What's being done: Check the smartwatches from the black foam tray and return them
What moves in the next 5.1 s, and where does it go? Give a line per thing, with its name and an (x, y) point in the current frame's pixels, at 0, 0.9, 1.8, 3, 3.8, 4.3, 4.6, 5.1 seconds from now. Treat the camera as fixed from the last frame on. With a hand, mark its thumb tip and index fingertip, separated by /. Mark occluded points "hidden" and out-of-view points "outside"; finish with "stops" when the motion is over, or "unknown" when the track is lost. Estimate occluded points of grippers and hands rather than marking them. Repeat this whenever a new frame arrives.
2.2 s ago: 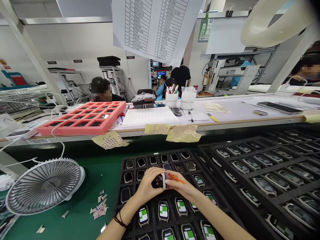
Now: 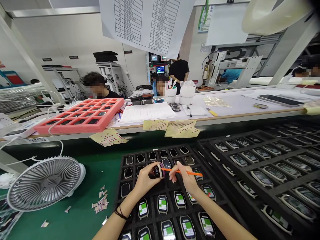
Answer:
orange stick tool: (182, 172) (193, 161) (199, 172) (175, 169) stops
dark purple smartwatch: (156, 171) (168, 176) (159, 184) stops
dark-cased smartwatch: hidden hidden (129, 212) (155, 172) (155, 174) stops
silver-cased smartwatch: (198, 175) hidden (196, 174) (164, 170) (165, 173) stops
left hand: (160, 177)/(160, 163) (172, 185)/(168, 173) (133, 211)/(133, 205) (157, 176)/(157, 167) (155, 173)/(158, 169) stops
right hand: (177, 162)/(169, 176) (191, 152)/(181, 158) (194, 167)/(192, 172) (165, 171)/(163, 163) (167, 167)/(162, 167) stops

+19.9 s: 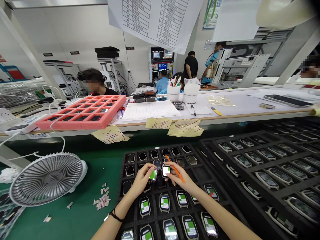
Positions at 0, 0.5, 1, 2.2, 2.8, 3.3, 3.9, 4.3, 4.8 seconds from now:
left hand: (154, 167)/(156, 170) (155, 168)/(157, 165) (157, 172)/(158, 165) (155, 168)/(159, 169) (154, 167)/(157, 168) (158, 173)/(158, 163) (157, 170)/(158, 170) (158, 174)/(157, 166) (157, 170)/(157, 165)
right hand: (166, 173)/(164, 164) (169, 167)/(165, 165) (167, 171)/(165, 166) (168, 169)/(164, 167) (168, 169)/(165, 166) (166, 175)/(165, 163) (167, 171)/(165, 165) (166, 174)/(164, 163) (167, 170)/(164, 163)

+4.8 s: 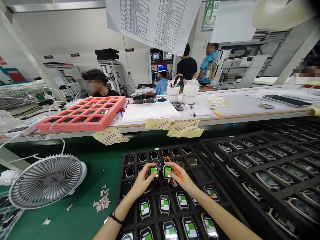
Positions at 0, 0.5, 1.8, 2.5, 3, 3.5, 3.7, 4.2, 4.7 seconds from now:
left hand: (156, 172)/(157, 166) (156, 171)/(156, 169) (156, 172)/(158, 171) (157, 172)/(155, 164) (157, 173)/(155, 165) (156, 172)/(155, 164) (155, 170)/(155, 165) (155, 170)/(155, 167) (160, 180)/(160, 168)
right hand: (167, 171)/(164, 164) (168, 171)/(164, 164) (166, 174)/(162, 166) (165, 176)/(163, 165) (165, 174)/(163, 165) (166, 172)/(163, 165) (167, 171)/(163, 166) (165, 176)/(161, 165) (163, 177)/(160, 167)

